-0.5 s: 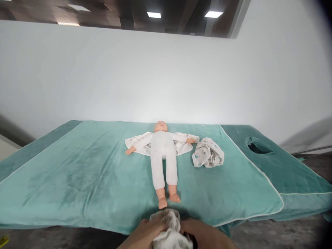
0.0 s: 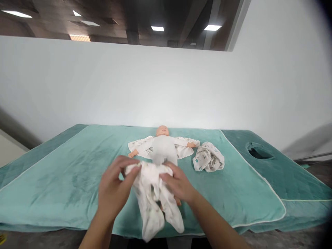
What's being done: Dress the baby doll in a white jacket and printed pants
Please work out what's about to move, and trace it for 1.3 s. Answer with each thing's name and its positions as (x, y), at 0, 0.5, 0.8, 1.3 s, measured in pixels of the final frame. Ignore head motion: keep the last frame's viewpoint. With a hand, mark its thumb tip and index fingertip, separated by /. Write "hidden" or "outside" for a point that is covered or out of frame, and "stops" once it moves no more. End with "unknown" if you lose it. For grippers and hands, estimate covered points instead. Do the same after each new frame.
baby doll: (164, 149) (166, 153) (167, 155) (166, 152)
floral printed baby pants: (154, 190) (147, 185) (144, 182) (141, 175)

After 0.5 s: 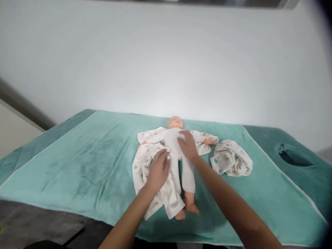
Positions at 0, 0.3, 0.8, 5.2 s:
baby doll: (178, 150) (177, 150) (178, 148) (112, 132)
floral printed baby pants: (159, 189) (154, 183) (151, 174) hidden

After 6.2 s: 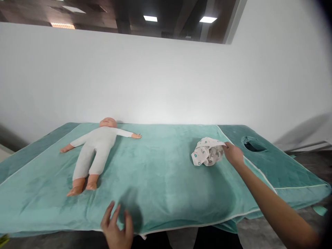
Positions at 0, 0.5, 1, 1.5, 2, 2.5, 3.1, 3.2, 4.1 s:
white baby jacket with teal print: (209, 147) (203, 119) (155, 161) (153, 162) (154, 169) (162, 178) (151, 183) (151, 182) (164, 170)
left hand: (133, 209)/(125, 199) (163, 161)/(163, 159) (145, 159)/(148, 152) (142, 157)/(146, 150) (146, 165)/(148, 159) (134, 184)/(130, 186) (168, 169)/(175, 160) (171, 173)/(173, 162) (174, 137)/(171, 137)
right hand: (223, 144)/(223, 146) (216, 102)/(214, 108) (177, 146)/(174, 150) (182, 156)/(181, 151) (169, 159)/(167, 159) (190, 151)/(185, 155) (177, 171)/(170, 156) (177, 172)/(169, 157) (173, 153)/(170, 150)

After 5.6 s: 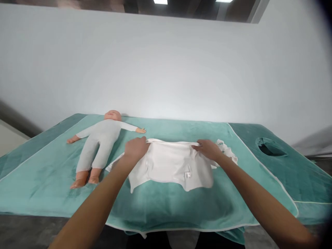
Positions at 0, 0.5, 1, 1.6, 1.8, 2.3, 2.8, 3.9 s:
white baby jacket with teal print: (170, 163) (166, 151) (164, 148) (165, 150) (165, 149) (166, 150) stops
left hand: (149, 142)/(144, 144) (153, 135)/(151, 133) (185, 165)/(185, 155) (187, 164)/(184, 167) (186, 164)/(187, 162) (186, 164)/(186, 162) (186, 164)/(186, 164) (192, 168)/(193, 165)
right hand: (193, 145)/(198, 149) (181, 134)/(183, 133) (193, 154)/(194, 152) (202, 147)/(200, 146) (201, 142)/(204, 140) (206, 135)/(204, 132) (187, 145)/(186, 144) (194, 146)/(192, 141)

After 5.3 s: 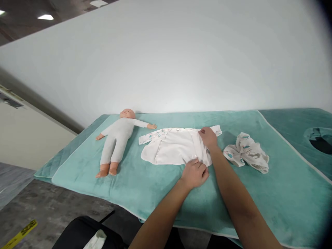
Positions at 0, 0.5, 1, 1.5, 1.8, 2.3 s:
left hand: (206, 169)/(204, 172) (207, 168)/(204, 172) (149, 152)/(144, 147) (147, 153)/(145, 149) (145, 154)/(146, 151) (140, 157)/(143, 152)
right hand: (200, 132)/(200, 133) (199, 146)/(199, 139) (216, 163)/(219, 156) (178, 148)/(180, 143) (160, 132)/(164, 131) (158, 139)/(156, 137)

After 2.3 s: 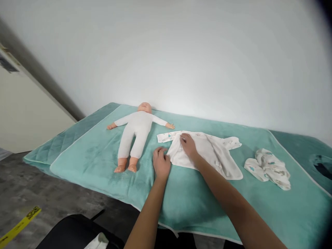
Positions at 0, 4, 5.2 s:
baby doll: (139, 124) hidden (196, 146)
white baby jacket with teal print: (201, 152) (184, 148) (186, 135)
left hand: (164, 156)/(167, 151) (186, 133)/(185, 132) (192, 120)/(191, 121)

